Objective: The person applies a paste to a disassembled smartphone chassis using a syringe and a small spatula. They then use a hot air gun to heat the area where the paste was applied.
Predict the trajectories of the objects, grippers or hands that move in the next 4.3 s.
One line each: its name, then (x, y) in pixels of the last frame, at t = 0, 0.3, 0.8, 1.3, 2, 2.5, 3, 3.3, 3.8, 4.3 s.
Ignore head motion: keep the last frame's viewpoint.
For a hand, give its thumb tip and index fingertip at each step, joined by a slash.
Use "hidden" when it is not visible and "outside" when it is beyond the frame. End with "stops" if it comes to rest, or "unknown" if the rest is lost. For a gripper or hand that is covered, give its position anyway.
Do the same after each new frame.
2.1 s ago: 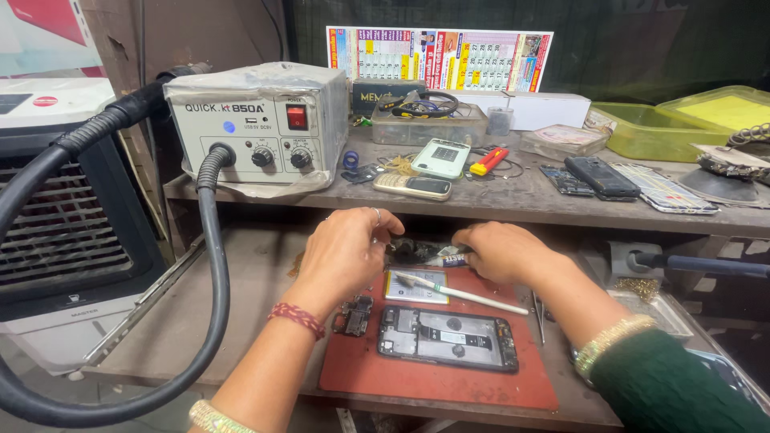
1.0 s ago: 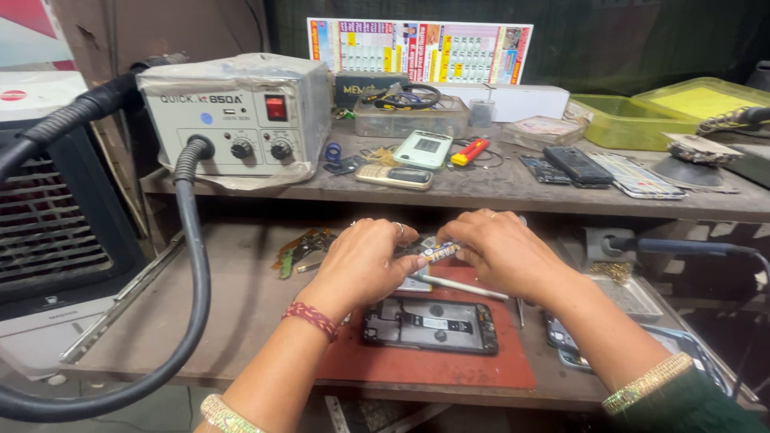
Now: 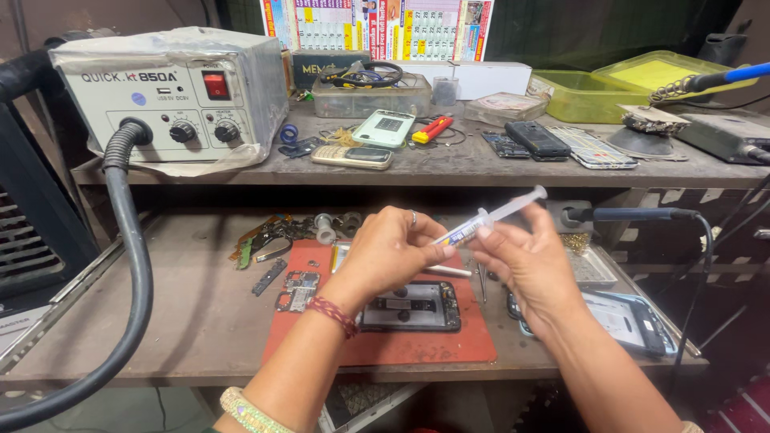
flux paste syringe: (484, 221) (496, 224) (516, 215) (515, 222) (530, 226) (516, 228) (494, 241) (495, 240) (495, 242) (486, 240)
black smartphone chassis with silver battery bay: (397, 307) (397, 307) (397, 307) (401, 311) (385, 311) (375, 308) (358, 311) stops
left hand: (451, 252)/(441, 240) (430, 243)/(427, 229) (427, 285)/(433, 275) (431, 305)/(448, 293) (417, 303)/(436, 299) (411, 340)/(418, 293) (395, 301)/(395, 283) (400, 300)/(398, 287) (406, 299)/(394, 289) (398, 289)/(395, 279)
right hand: (486, 230)/(509, 199) (480, 232)/(478, 217) (512, 208)/(507, 210) (510, 217)/(504, 221) (520, 226)/(522, 220) (498, 235)/(504, 220) (478, 247)/(487, 230) (478, 247)/(489, 230) (480, 248)/(488, 231) (471, 247)/(481, 229)

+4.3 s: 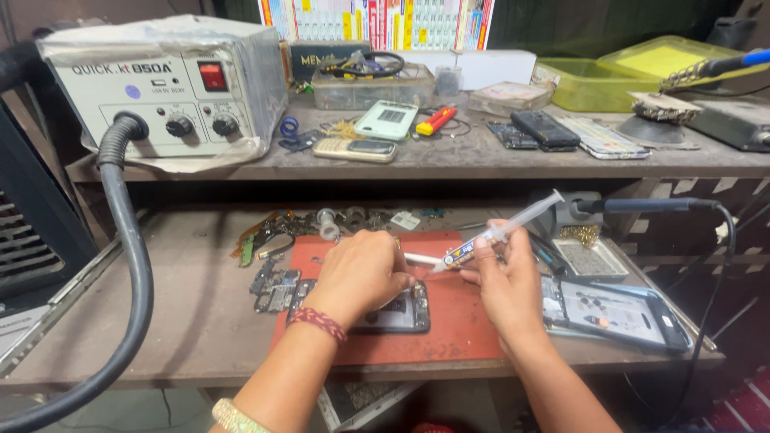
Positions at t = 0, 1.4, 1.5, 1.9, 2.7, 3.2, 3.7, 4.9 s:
flux paste syringe: (496, 233) (443, 245) stops
metal tweezers: hidden hidden hidden (461, 240) (459, 285) (454, 281) stops
left hand: (405, 284)/(402, 274) (406, 257)/(410, 235) (410, 254)/(411, 229) (432, 245)/(435, 233) (413, 314)/(409, 274) (419, 317)/(410, 279) (421, 318)/(419, 275) (419, 319)/(413, 277)
right hand: (480, 240)/(489, 222) (496, 269)/(502, 234) (499, 261)/(509, 225) (477, 242)/(465, 216) (466, 287)/(454, 279) (467, 283)/(446, 276) (459, 285)/(436, 273) (462, 287)/(445, 279)

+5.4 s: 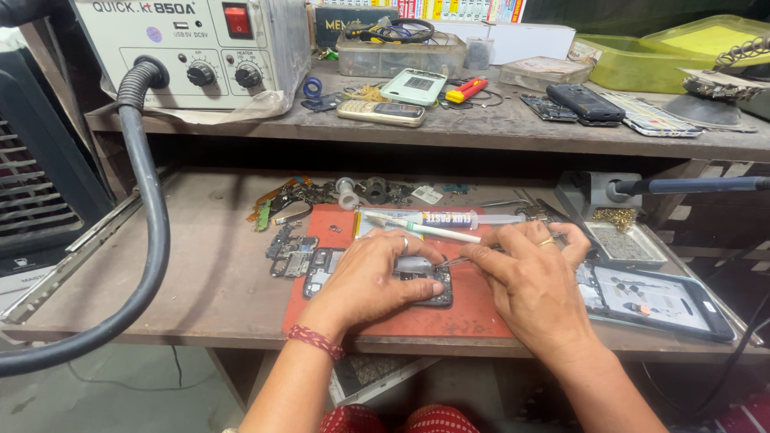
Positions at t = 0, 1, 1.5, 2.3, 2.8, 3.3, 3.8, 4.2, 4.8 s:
metal tweezers: (475, 255) (477, 253) (477, 251) (490, 247) stops
left hand: (438, 294)/(436, 262) (441, 294)/(432, 262) (440, 295)/(433, 262) (420, 277)/(435, 249) stops
right hand: (485, 262)/(467, 253) (482, 263)/(468, 252) (490, 259)/(470, 248) (502, 256)/(477, 239) (492, 260)/(474, 247) (487, 259)/(474, 248) (489, 258)/(474, 248) (491, 259)/(475, 248) (496, 249)/(486, 240)

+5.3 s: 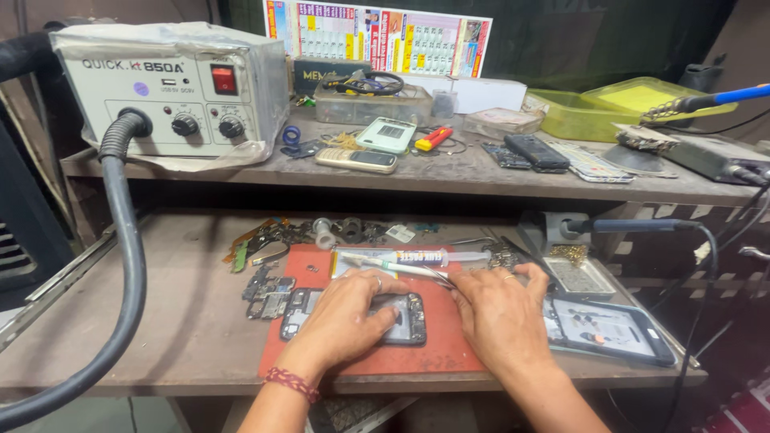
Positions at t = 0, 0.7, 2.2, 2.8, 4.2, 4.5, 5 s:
metal tweezers: (455, 287) (476, 302) (476, 302) hidden hidden hidden hidden
black and teal precision screwdriver: (515, 250) (522, 256) (441, 234) (459, 252) (434, 251) (435, 250) (424, 251)
left hand: (391, 317)/(403, 291) (410, 274)/(420, 255) (412, 262)/(400, 278) (384, 298)/(392, 286) (384, 302)/(392, 291) (415, 261)/(412, 242) (429, 239)/(433, 228)
right hand: (458, 293)/(452, 272) (548, 276)/(558, 264) (440, 226)/(439, 205) (444, 258)/(444, 254) (421, 270)/(422, 264) (423, 266)/(420, 261) (420, 270)/(423, 276)

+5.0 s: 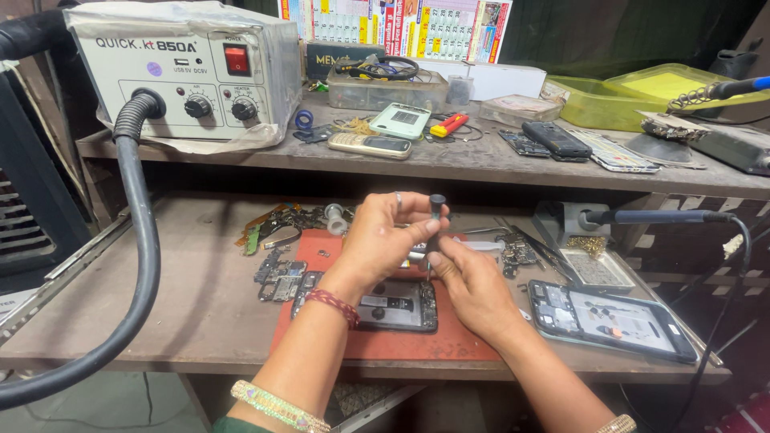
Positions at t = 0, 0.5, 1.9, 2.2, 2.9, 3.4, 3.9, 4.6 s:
black and teal precision screwdriver: (433, 236) (434, 236) (463, 232) (466, 230) (460, 231) (460, 230) (449, 238) (433, 263)
left hand: (439, 223)/(443, 212) (444, 227)/(430, 214) (432, 276)/(432, 268) (435, 287)/(428, 272) (429, 267)/(420, 257) (425, 257)/(424, 252) (413, 277)/(414, 272) (414, 331)/(417, 283)
right hand: (429, 255)/(432, 261) (427, 263)/(429, 247) (452, 251)/(457, 241) (458, 249)/(463, 239) (453, 250)/(457, 239) (450, 250)/(454, 237) (437, 261)/(441, 246) (427, 288)/(429, 277)

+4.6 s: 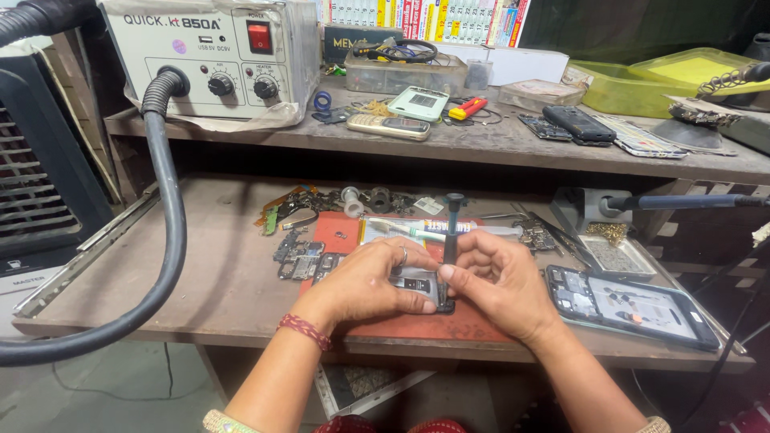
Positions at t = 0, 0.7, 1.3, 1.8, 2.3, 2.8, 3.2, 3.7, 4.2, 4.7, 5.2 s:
black and teal precision screwdriver: (450, 247) (450, 250) (444, 249) (438, 248) (434, 253) (441, 253) (437, 252) (440, 244) (431, 244) (457, 239) (448, 247)
left hand: (431, 313)/(434, 267) (430, 313)/(434, 271) (430, 314)/(431, 271) (434, 238)/(440, 216) (436, 236)/(433, 230) (450, 239)/(438, 232) (441, 246)/(440, 236) (454, 249)/(433, 236) (447, 249)/(420, 243) (439, 260)/(439, 246) (427, 300)/(429, 290)
right hand: (444, 271)/(446, 260) (440, 277)/(444, 265) (439, 277)/(434, 262) (441, 276)/(427, 265) (445, 274)/(427, 263) (440, 277)/(428, 255) (443, 271)/(425, 259) (439, 280)/(426, 252) (437, 283)/(424, 258) (450, 267)/(440, 245) (443, 273)/(436, 262)

